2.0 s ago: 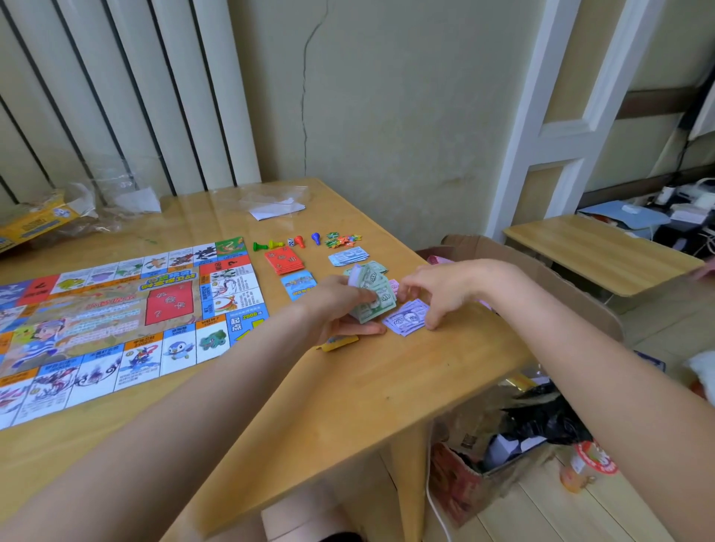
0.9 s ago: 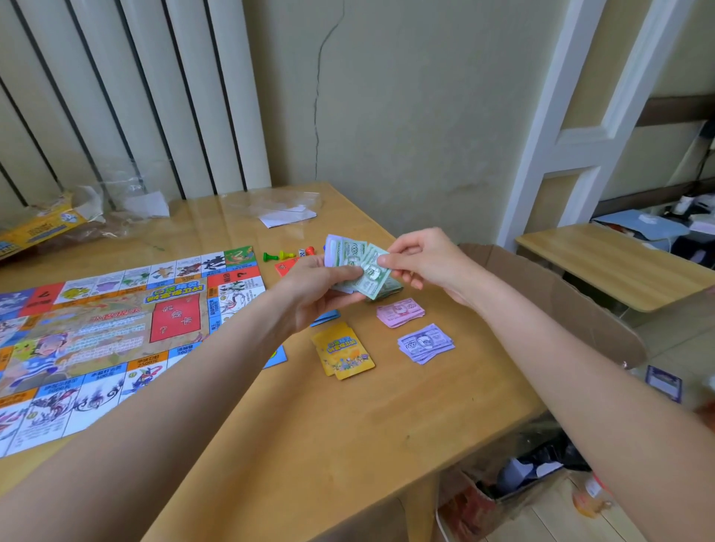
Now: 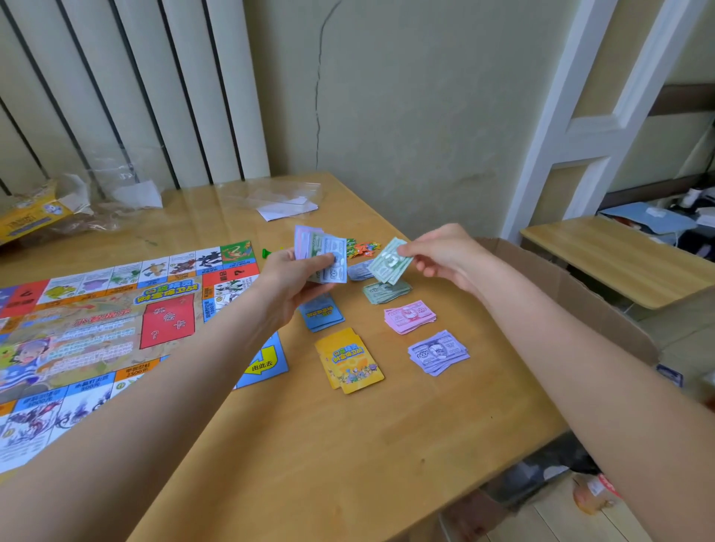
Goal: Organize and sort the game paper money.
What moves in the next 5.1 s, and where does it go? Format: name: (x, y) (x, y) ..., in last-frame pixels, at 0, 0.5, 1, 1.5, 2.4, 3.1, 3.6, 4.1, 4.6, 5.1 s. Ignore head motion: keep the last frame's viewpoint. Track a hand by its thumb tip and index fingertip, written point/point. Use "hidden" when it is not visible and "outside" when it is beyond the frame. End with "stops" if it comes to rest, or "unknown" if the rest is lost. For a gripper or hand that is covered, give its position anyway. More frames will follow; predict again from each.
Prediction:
mixed bunch of play money: (321, 253) (340, 263) (350, 273) (354, 272) (306, 241) (327, 256) (335, 257) (343, 274) (368, 281) (382, 305)
green play bill: (390, 260) (389, 289) (388, 291) (386, 291) (388, 290) (388, 290) (388, 290) hidden hidden hidden
blue play bill: (330, 259) (349, 269) (357, 279) (361, 279) (365, 246) (374, 269) stops
green play bill: hidden hidden hidden hidden (311, 243) (337, 269) (387, 265) (392, 290) stops
purple play bill: hidden hidden hidden hidden hidden hidden (339, 264) (347, 281) (379, 296) (437, 351)
left hand: (335, 257)/(332, 252) (351, 270)/(348, 264) (361, 282)/(356, 275) (363, 283)/(359, 279) (322, 247)/(327, 251) (347, 264)/(352, 266) (345, 261)/(351, 259) (355, 281)/(351, 279) (376, 288)/(383, 291) (395, 317)/(396, 315)
right hand: (397, 256)/(403, 258) (391, 270)/(411, 264) (395, 300)/(379, 281) (390, 302)/(375, 281) (371, 239)/(380, 243) (341, 252)/(356, 263) (392, 262)/(395, 262) (380, 263)/(395, 260) (388, 295)/(394, 281) (440, 341)/(454, 322)

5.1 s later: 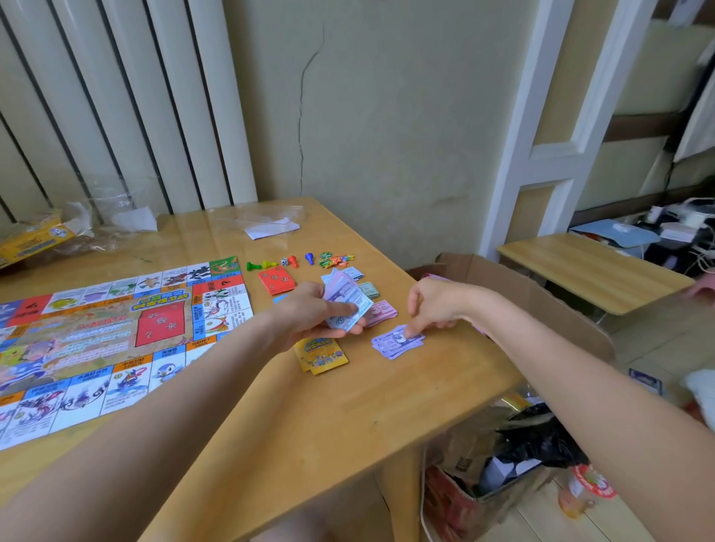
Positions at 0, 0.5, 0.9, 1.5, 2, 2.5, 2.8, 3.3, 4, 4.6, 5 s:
mixed bunch of play money: (346, 300) (317, 260) (293, 253) (313, 261) (311, 259) (325, 271) (333, 306) (354, 320) (333, 272) (294, 252) (299, 265)
blue play bill: (350, 307) (358, 261) (340, 265) (341, 279) (340, 278) (339, 277) (338, 276) (338, 276) (338, 276) (338, 276) hidden
purple play bill: hidden hidden (296, 257) (315, 265) (316, 266) (335, 282) (376, 326) (390, 340) (399, 342) stops
blue play bill: hidden hidden hidden hidden hidden hidden (335, 315) (355, 330) (340, 282) (340, 256) (339, 275)
left hand: (356, 309)/(358, 308) (323, 253)/(335, 265) (301, 251)/(305, 254) (320, 262)/(315, 264) (322, 255)/(328, 262) (334, 279)/(339, 276) (344, 314)/(347, 313) (361, 329)/(363, 324) (347, 277)/(351, 279) (302, 251)/(308, 257) (310, 272)/(315, 270)
right hand: (398, 331)/(410, 314) (368, 260)/(374, 264) (346, 258)/(354, 262) (348, 271)/(356, 267) (325, 259)/(330, 265) (343, 279)/(345, 270) (383, 321)/(383, 310) (404, 356)/(379, 331) (350, 270)/(357, 281) (349, 257)/(353, 259) (341, 267)/(358, 266)

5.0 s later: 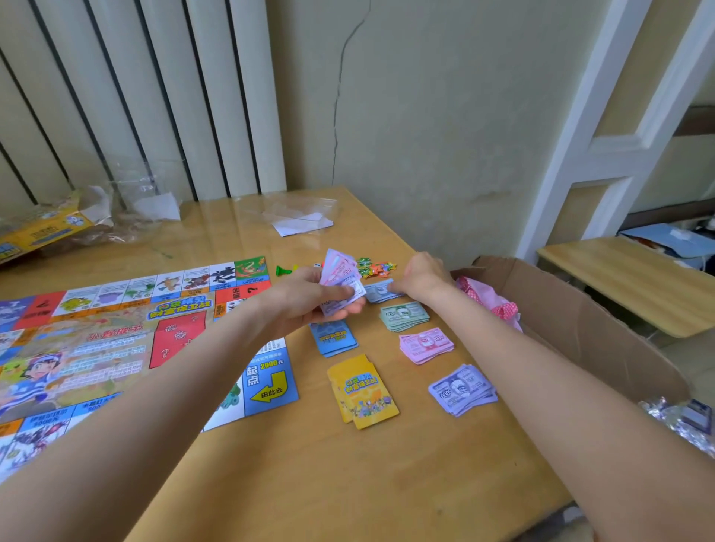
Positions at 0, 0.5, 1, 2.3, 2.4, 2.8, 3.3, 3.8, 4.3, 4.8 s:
mixed bunch of play money: (341, 280) (331, 266) (327, 276) (397, 318) (397, 312) (368, 303) (371, 294) (373, 306) (366, 285) (379, 299)
purple play bill: (344, 295) (375, 260) (369, 266) (465, 399) stops
pink play bill: hidden (332, 271) (327, 279) (404, 328) (405, 322) (392, 327) (411, 313) (431, 344) stops
purple play bill: hidden hidden hidden hidden hidden hidden (376, 310) (378, 319) (377, 294) (396, 317)
left hand: (353, 290)/(359, 288) (339, 254)/(352, 273) (325, 272)/(343, 283) (413, 325)/(419, 328) (403, 307)/(418, 321) (385, 315)/(382, 304) (385, 291)/(387, 292) (392, 307)/(387, 308) (371, 277)/(389, 285) (398, 307)/(399, 302)
right hand: (384, 280)/(406, 281) (387, 262)/(390, 264) (385, 271)/(390, 273) (422, 318)/(427, 331) (420, 316)/(425, 320) (403, 319)/(402, 313) (416, 305)/(430, 309) (423, 292)/(450, 307) (387, 286)/(393, 285) (405, 311)/(409, 309)

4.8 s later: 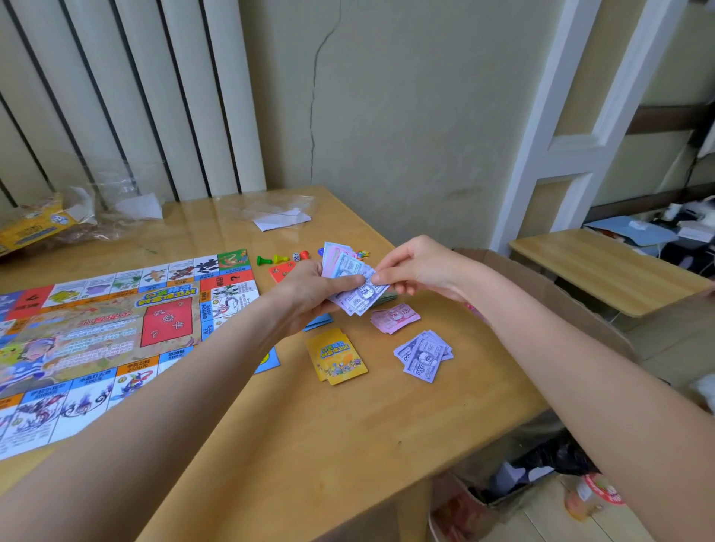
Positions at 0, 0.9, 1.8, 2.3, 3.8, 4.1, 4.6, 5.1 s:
mixed bunch of play money: (349, 275) (390, 345) (380, 337) (371, 306) (334, 263) (366, 283) (380, 301) (363, 283)
purple play bill: (364, 291) (425, 352) (424, 352) (426, 351) (426, 351) (426, 351) hidden hidden
blue play bill: hidden (390, 354) (381, 345) (376, 319) hidden hidden (350, 277) hidden
purple play bill: hidden hidden hidden hidden (349, 284) (397, 311) (424, 352) (425, 351)
pink play bill: hidden hidden hidden hidden hidden (371, 296) (386, 313) (376, 297)
left hand: (365, 281)/(367, 277) (400, 339)/(403, 356) (391, 329)/(388, 340) (385, 303)/(388, 313) (346, 271)/(350, 265) (376, 294)/(382, 288) (389, 312)/(393, 305) (373, 286)/(381, 288)
right hand: (371, 285)/(375, 283) (429, 342)/(413, 337) (431, 363)/(405, 343) (397, 307)/(398, 305) (355, 273)/(354, 264) (400, 296)/(391, 289) (426, 334)/(427, 329) (390, 293)/(394, 289)

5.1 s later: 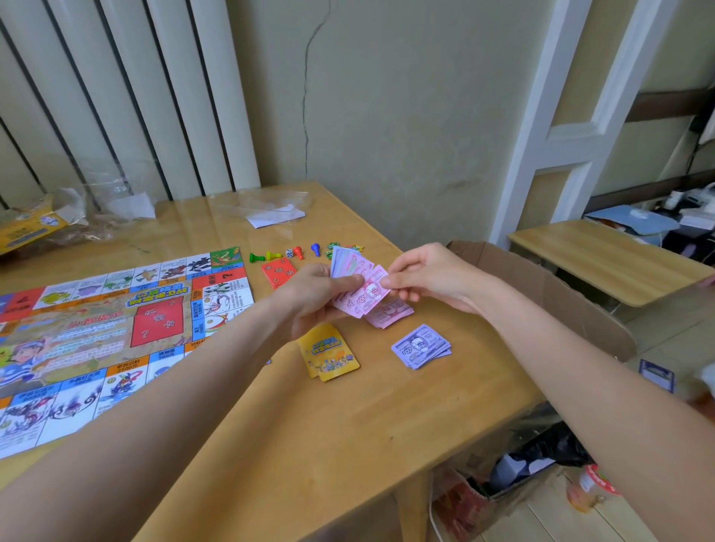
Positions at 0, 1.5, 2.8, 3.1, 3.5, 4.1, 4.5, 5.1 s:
mixed bunch of play money: (353, 277) (356, 288) (353, 295) (353, 287) (345, 279) (329, 246) (326, 268) (325, 258)
pink play bill: (366, 292) (391, 310) stops
green play bill: hidden (360, 301) (354, 309) (356, 300) (352, 290) (349, 266) (371, 286) (372, 285)
pink play bill: hidden hidden hidden hidden hidden (337, 243) (330, 273) (330, 262)
left hand: (363, 280)/(372, 282) (363, 290)/(361, 285) (357, 299)/(357, 296) (358, 291)/(358, 285) (357, 281)/(358, 278) (336, 258)/(343, 258) (332, 278)/(333, 279) (334, 269)/(337, 270)
right hand: (381, 287)/(385, 283) (394, 322)/(376, 299) (391, 320)/(383, 299) (391, 318)/(381, 299) (367, 280)/(371, 279) (359, 260)/(369, 263) (380, 284)/(394, 283) (351, 257)/(363, 259)

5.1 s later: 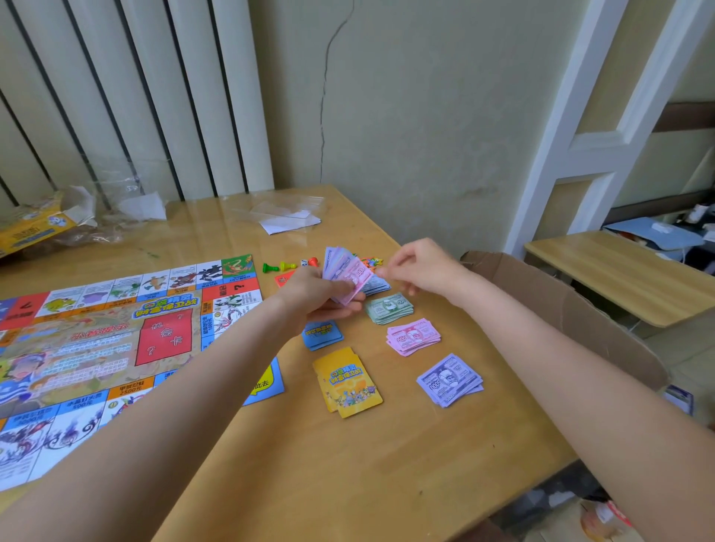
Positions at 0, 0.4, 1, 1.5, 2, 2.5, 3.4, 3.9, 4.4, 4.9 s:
mixed bunch of play money: (345, 275) (348, 280) (369, 300) (324, 253) (333, 270) (376, 306) (380, 291) (369, 303) (365, 274) (345, 285)
pink play bill: (352, 280) (375, 299) (414, 338) (414, 338) (414, 338) (414, 338) (414, 338) hidden hidden hidden
purple play bill: hidden (352, 286) (374, 311) (368, 255) (373, 253) (441, 333) (451, 380) stops
pink play bill: hidden hidden hidden (330, 263) (341, 280) (381, 318) (390, 315) (414, 337) stops
green play bill: hidden hidden hidden hidden hidden hidden hidden (376, 314) (378, 287) (390, 308)
left hand: (355, 288)/(358, 288) (364, 284)/(370, 296) (384, 309)/(387, 313) (329, 250)/(338, 256) (343, 273)/(346, 275) (384, 313)/(387, 311) (387, 305)/(399, 311) (377, 312)/(380, 316) (366, 277)/(375, 288) (356, 301)/(360, 301)
right hand: (373, 275)/(386, 278) (389, 294)/(398, 296) (392, 289)/(414, 299) (383, 255)/(391, 259) (386, 255)/(391, 254) (444, 323)/(438, 321) (398, 309)/(406, 306) (419, 336)/(446, 331) (392, 276)/(399, 280) (396, 302)/(414, 304)

